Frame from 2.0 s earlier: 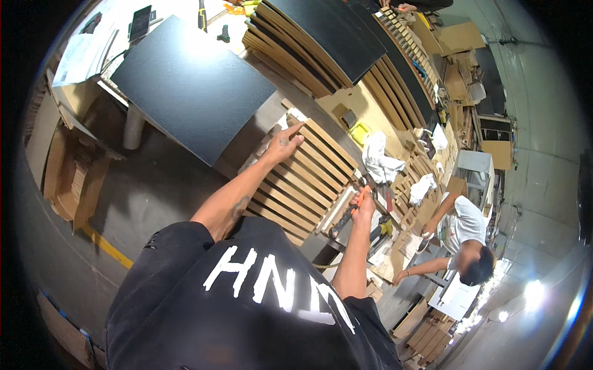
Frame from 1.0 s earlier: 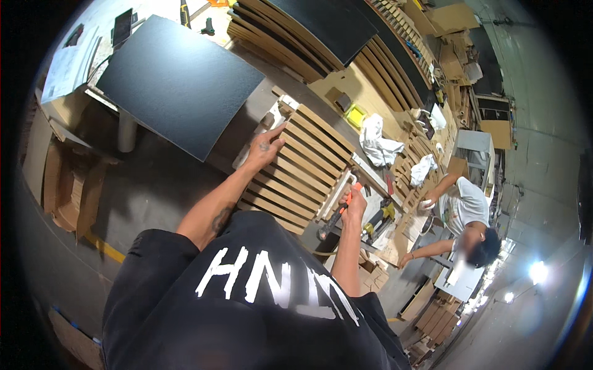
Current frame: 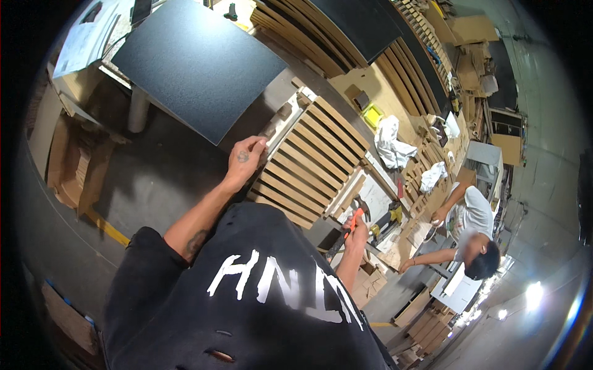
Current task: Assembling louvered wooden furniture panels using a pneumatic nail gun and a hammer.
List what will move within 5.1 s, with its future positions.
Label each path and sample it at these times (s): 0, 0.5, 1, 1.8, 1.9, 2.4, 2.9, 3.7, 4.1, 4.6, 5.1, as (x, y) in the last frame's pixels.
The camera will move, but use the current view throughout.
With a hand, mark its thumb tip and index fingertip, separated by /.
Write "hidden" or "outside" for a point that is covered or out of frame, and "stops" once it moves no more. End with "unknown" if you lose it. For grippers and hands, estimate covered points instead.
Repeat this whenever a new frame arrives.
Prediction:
orange-handled claw hammer: (351, 225) (351, 208) (351, 211) (342, 224) (340, 223) (342, 225) (369, 214) stops
red-handled metal file: (398, 179) (398, 179) (398, 179) (398, 179) (398, 179) (398, 179) (398, 179) (405, 174) (311, 217) (303, 219) (299, 216)
left hand: (264, 144)/(267, 141) (278, 146)/(281, 118) (265, 149)/(270, 126) (248, 171)/(257, 146) (252, 171)/(260, 146) (255, 172)/(260, 147) (236, 186)/(232, 171) (253, 195)/(254, 192) (249, 193)/(250, 189) stops
right hand: (360, 214)/(355, 210) (358, 196)/(353, 193) (360, 196)/(357, 192) (345, 218)/(342, 216) (343, 217)/(339, 215) (341, 217)/(337, 216) (363, 210)/(373, 204) (398, 173)/(403, 172) (306, 219)/(295, 202) (304, 220)/(290, 207) (297, 213)/(284, 205)

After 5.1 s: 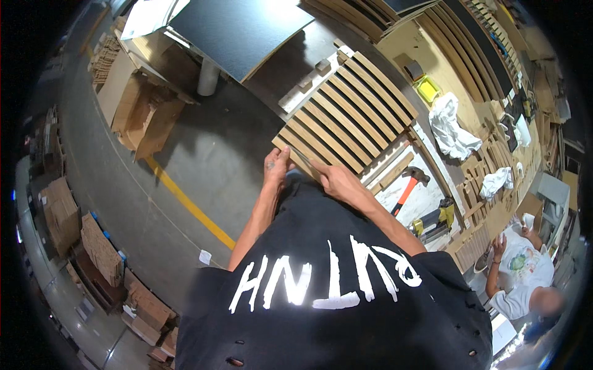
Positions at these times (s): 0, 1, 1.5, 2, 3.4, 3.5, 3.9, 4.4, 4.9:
red-handled metal file: (313, 165) (450, 146) (460, 181) (375, 173) (304, 155) (303, 154) (302, 150) (441, 149) (438, 147)
left hand: (287, 147)/(292, 147) (287, 150)/(292, 152) (289, 151)/(288, 155) (348, 146)/(349, 138) (280, 144)/(283, 140) (281, 144)/(283, 140) (280, 143)/(283, 139) (288, 151)/(272, 140) (280, 143)/(268, 135)
right hand: (325, 174)/(315, 164) (448, 156)/(446, 146) (459, 187)/(455, 179) (394, 190)/(381, 178) (319, 172)/(309, 153) (318, 170)/(308, 150) (316, 164)/(304, 144) (436, 153)/(439, 142) (437, 151)/(433, 149)

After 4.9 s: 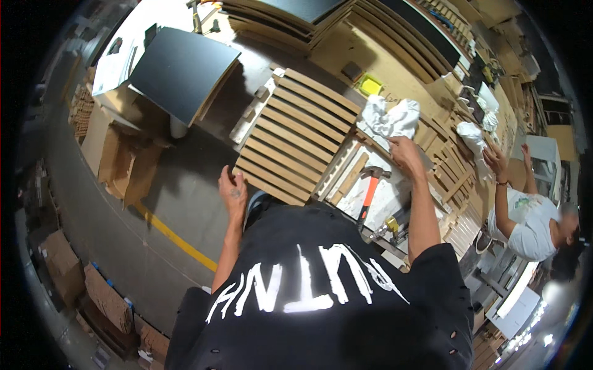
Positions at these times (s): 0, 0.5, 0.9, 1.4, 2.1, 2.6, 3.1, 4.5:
louvered wooden slat panel: (297, 136) (297, 136) (297, 136) (297, 136) (294, 144) (302, 144) (301, 139) (186, 77)
red-handled metal file: (389, 141) (358, 155) (327, 191) (379, 128) hidden hidden hidden hidden
left hand: (238, 173)/(228, 168) (302, 153)/(299, 137) (286, 180)/(287, 186) (233, 174)/(231, 172) (245, 176)/(254, 174) (277, 188)/(288, 188) (293, 190)/(299, 195) (166, 59)/(161, 52)
right hand: (393, 144)/(389, 144) (362, 166)/(354, 162) (344, 199)/(338, 193) (374, 138)/(379, 128) (336, 94)/(345, 79) (346, 99)/(349, 93) (357, 103)/(363, 100) (228, 102)/(236, 101)

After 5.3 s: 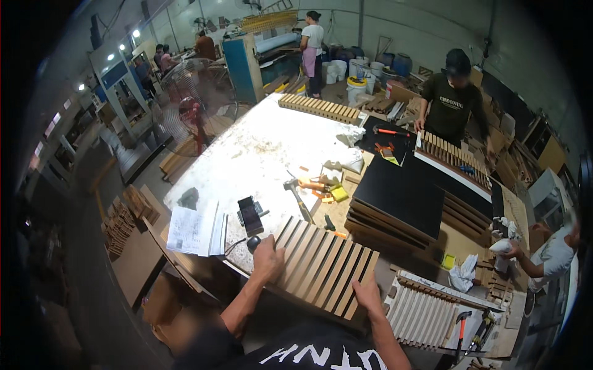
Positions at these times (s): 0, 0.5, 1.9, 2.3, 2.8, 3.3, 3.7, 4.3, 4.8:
louvered wooden slat panel: (324, 265) (315, 262) (369, 274) stops
left hand: (284, 249)/(273, 241) (273, 243)/(269, 247) (400, 295)/(391, 287) (421, 292)/(415, 282) (418, 300)/(412, 290) (423, 297)/(416, 286) (425, 303)/(414, 293) stops
right hand: (356, 280)/(366, 271) (343, 275)/(348, 267) (498, 318)/(506, 330) (500, 318)/(506, 330) (502, 318)/(508, 331) (503, 314)/(510, 328) (503, 315)/(510, 329) (508, 316)/(513, 313) (508, 312)/(512, 311)

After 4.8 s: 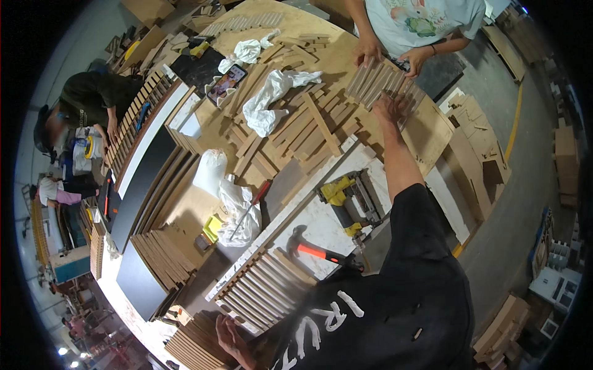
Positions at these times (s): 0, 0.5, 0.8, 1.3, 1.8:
right hand: (377, 102)/(382, 91) (379, 101)/(385, 91) (383, 113)/(409, 105) (373, 110)/(407, 110) (377, 105)/(411, 108)

